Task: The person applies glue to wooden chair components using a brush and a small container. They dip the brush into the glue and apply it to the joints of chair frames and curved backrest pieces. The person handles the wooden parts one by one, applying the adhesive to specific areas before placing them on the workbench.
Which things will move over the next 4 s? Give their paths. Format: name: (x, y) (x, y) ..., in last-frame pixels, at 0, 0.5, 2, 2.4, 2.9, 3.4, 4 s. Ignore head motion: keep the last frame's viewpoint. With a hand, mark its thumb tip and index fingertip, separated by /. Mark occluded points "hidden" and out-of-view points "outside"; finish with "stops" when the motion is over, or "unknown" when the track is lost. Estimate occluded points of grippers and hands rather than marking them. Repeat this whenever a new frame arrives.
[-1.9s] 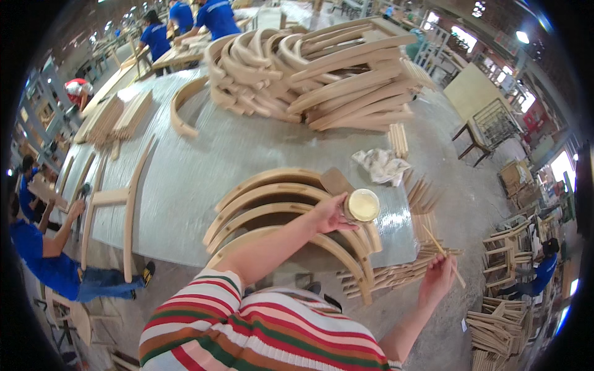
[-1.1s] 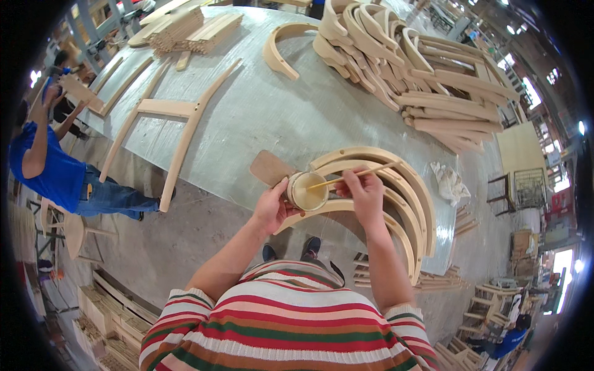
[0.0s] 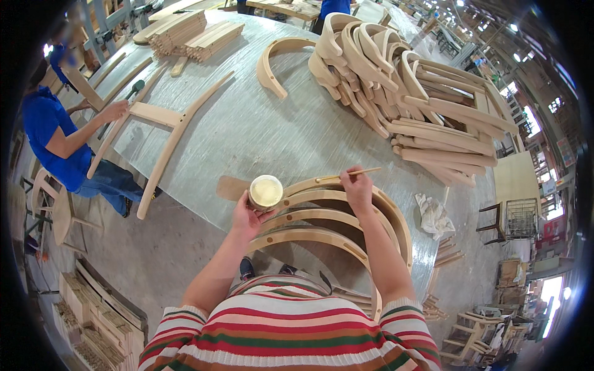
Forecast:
small glue cup with brown flap: (265, 193) (255, 201) (262, 190) (244, 194) (243, 198) (262, 203) (269, 200)
thin wooden glue brush: (350, 173) (340, 167) (326, 193) (312, 195) (307, 192) (306, 193) (304, 203)
left hand: (247, 191)/(262, 189) (237, 200)/(253, 195) (238, 188)/(254, 185) (223, 193)/(237, 190) (224, 197)/(238, 195) (240, 198)/(255, 197) (247, 194)/(264, 194)
right hand: (344, 171)/(347, 174) (332, 167)/(336, 171) (330, 188)/(329, 195) (303, 195)/(308, 196) (299, 194)/(304, 195) (298, 190)/(300, 195) (319, 201)/(317, 207)

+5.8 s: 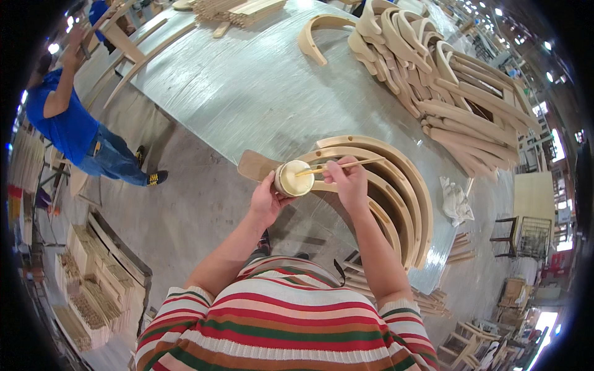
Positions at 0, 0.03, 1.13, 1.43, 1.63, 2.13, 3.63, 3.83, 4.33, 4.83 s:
small glue cup with brown flap: (294, 179) (295, 179) (249, 160) (251, 156) (255, 152) (310, 173) (364, 242) (363, 241) (371, 239) (388, 244)
thin wooden glue brush: (341, 166) (342, 168) (324, 181) (319, 182) (318, 183) (369, 184) (410, 292) (409, 291) (412, 294) (425, 269)
left hand: (271, 172)/(286, 171) (270, 173)/(285, 172) (228, 161)/(242, 157) (231, 156)/(245, 153) (234, 151)/(248, 149) (288, 162)/(303, 165) (350, 232)/(358, 235) (350, 232)/(358, 234) (361, 226)/(368, 229) (382, 223)/(386, 229)
right hand: (333, 163)/(335, 169) (337, 164)/(339, 169) (313, 180)/(319, 183) (308, 181)/(315, 184) (308, 180)/(314, 185) (358, 176)/(360, 182) (406, 287)/(408, 291) (404, 287)/(407, 291) (405, 288)/(407, 292) (424, 263)/(421, 267)

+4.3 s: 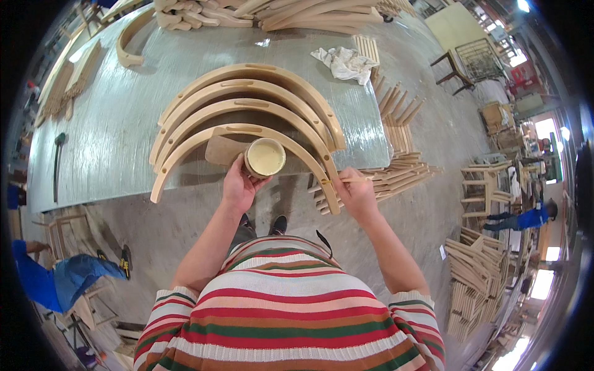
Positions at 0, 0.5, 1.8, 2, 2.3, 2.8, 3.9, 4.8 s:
small glue cup with brown flap: (265, 159) (281, 150) (247, 144) (244, 146) (245, 146) (261, 143) (266, 139) (242, 130)
thin wooden glue brush: (351, 180) (330, 145) (341, 113) (330, 115) (327, 112) (326, 110) (370, 150) (346, 155)
left hand: (241, 156)/(255, 152) (256, 137)/(270, 139) (224, 145)/(238, 140) (221, 148)/(235, 142) (222, 148)/(236, 142) (235, 143)/(250, 138) (241, 138)/(255, 133) (219, 132)/(232, 126)
right hand: (337, 179)/(343, 181) (323, 140)/(325, 147) (333, 111)/(339, 114) (324, 110)/(330, 112) (323, 108)/(330, 110) (312, 106)/(318, 111) (360, 144)/(364, 151) (338, 149)/(345, 156)

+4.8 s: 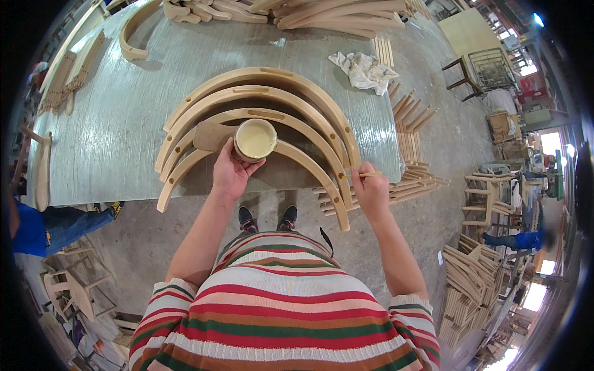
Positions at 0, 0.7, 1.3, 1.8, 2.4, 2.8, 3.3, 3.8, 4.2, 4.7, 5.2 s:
small glue cup with brown flap: (254, 141) (308, 150) (318, 131) (292, 136) (282, 142) (284, 143) (263, 133) (232, 132) (247, 130) (213, 131) (211, 131)
thin wooden glue brush: (361, 175) (365, 141) (356, 136) (369, 122) (364, 104) (364, 111) (324, 112) (285, 132) (295, 138) (296, 150) (276, 159)
left hand: (230, 142)/(244, 135) (281, 141)/(297, 140) (291, 126)/(305, 124) (267, 135)/(282, 131) (258, 143)/(273, 138) (259, 142)/(273, 136) (235, 127)/(253, 125) (208, 129)/(225, 126) (221, 124)/(237, 122) (190, 129)/(206, 126) (187, 129)/(204, 125)
right hand: (354, 169)/(361, 176) (354, 137)/(358, 142) (375, 127)/(371, 136) (365, 116)/(372, 121) (356, 108)/(363, 111) (356, 113)/(365, 113) (313, 109)/(318, 115) (294, 128)/(293, 128) (304, 129)/(298, 142) (299, 142)/(299, 152) (270, 154)/(273, 157)

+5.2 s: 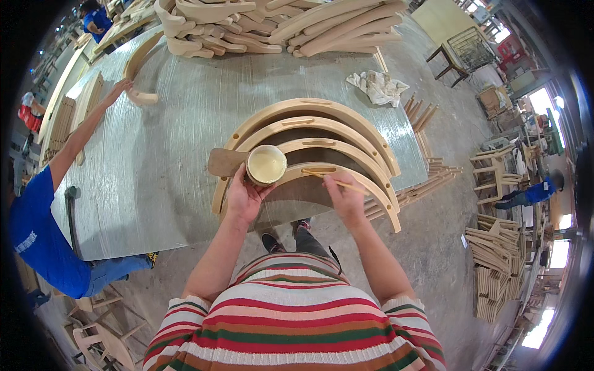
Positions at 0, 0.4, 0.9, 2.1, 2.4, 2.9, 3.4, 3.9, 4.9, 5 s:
small glue cup with brown flap: (265, 166) (262, 165) (263, 167) (268, 168) (285, 165) (290, 154) (281, 141) (260, 146) (259, 153) (259, 153)
thin wooden glue brush: (338, 182) (329, 190) (332, 180) (356, 189) (356, 164) (348, 156) (349, 143) (348, 147) (354, 157) (339, 153)
left hand: (240, 167)/(255, 161) (239, 167)/(253, 160) (240, 167)/(254, 162) (244, 168)/(258, 161) (259, 161)/(273, 157) (266, 151)/(281, 148) (259, 139)/(271, 137) (238, 147)/(251, 143) (234, 156)/(248, 150) (236, 156)/(250, 151)
right hand: (331, 178)/(335, 180) (325, 184)/(330, 187) (325, 177)/(330, 181) (353, 185)/(356, 183) (352, 163)/(355, 166) (353, 151)/(352, 151) (361, 138)/(359, 145) (346, 143)/(348, 147) (349, 152)/(351, 153) (333, 151)/(335, 151)

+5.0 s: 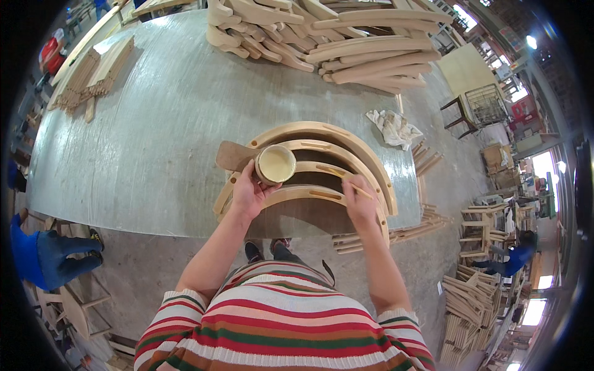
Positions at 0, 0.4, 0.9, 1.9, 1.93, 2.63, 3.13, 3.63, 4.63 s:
small glue cup with brown flap: (275, 165) (285, 167) (304, 173) (275, 161) (274, 161) (279, 163) (277, 166) (278, 170) hidden
thin wooden glue brush: (351, 185) (364, 195) (355, 178) (356, 184) (356, 184) (367, 192) (347, 188) (368, 187) (367, 179)
left hand: (252, 162)/(266, 161) (261, 163)/(275, 161) (280, 164)/(295, 164) (252, 157)/(264, 157) (252, 157)/(264, 157) (257, 159)/(271, 157) (253, 164)/(266, 163) (252, 168)/(265, 166) unknown
right hand: (346, 182)/(347, 182) (361, 191)/(363, 189) (356, 174)/(355, 176) (363, 179)/(360, 185) (363, 178)/(359, 184) (363, 186)/(362, 188) (346, 188)/(347, 187) (362, 184)/(364, 183) (364, 177)/(364, 180)

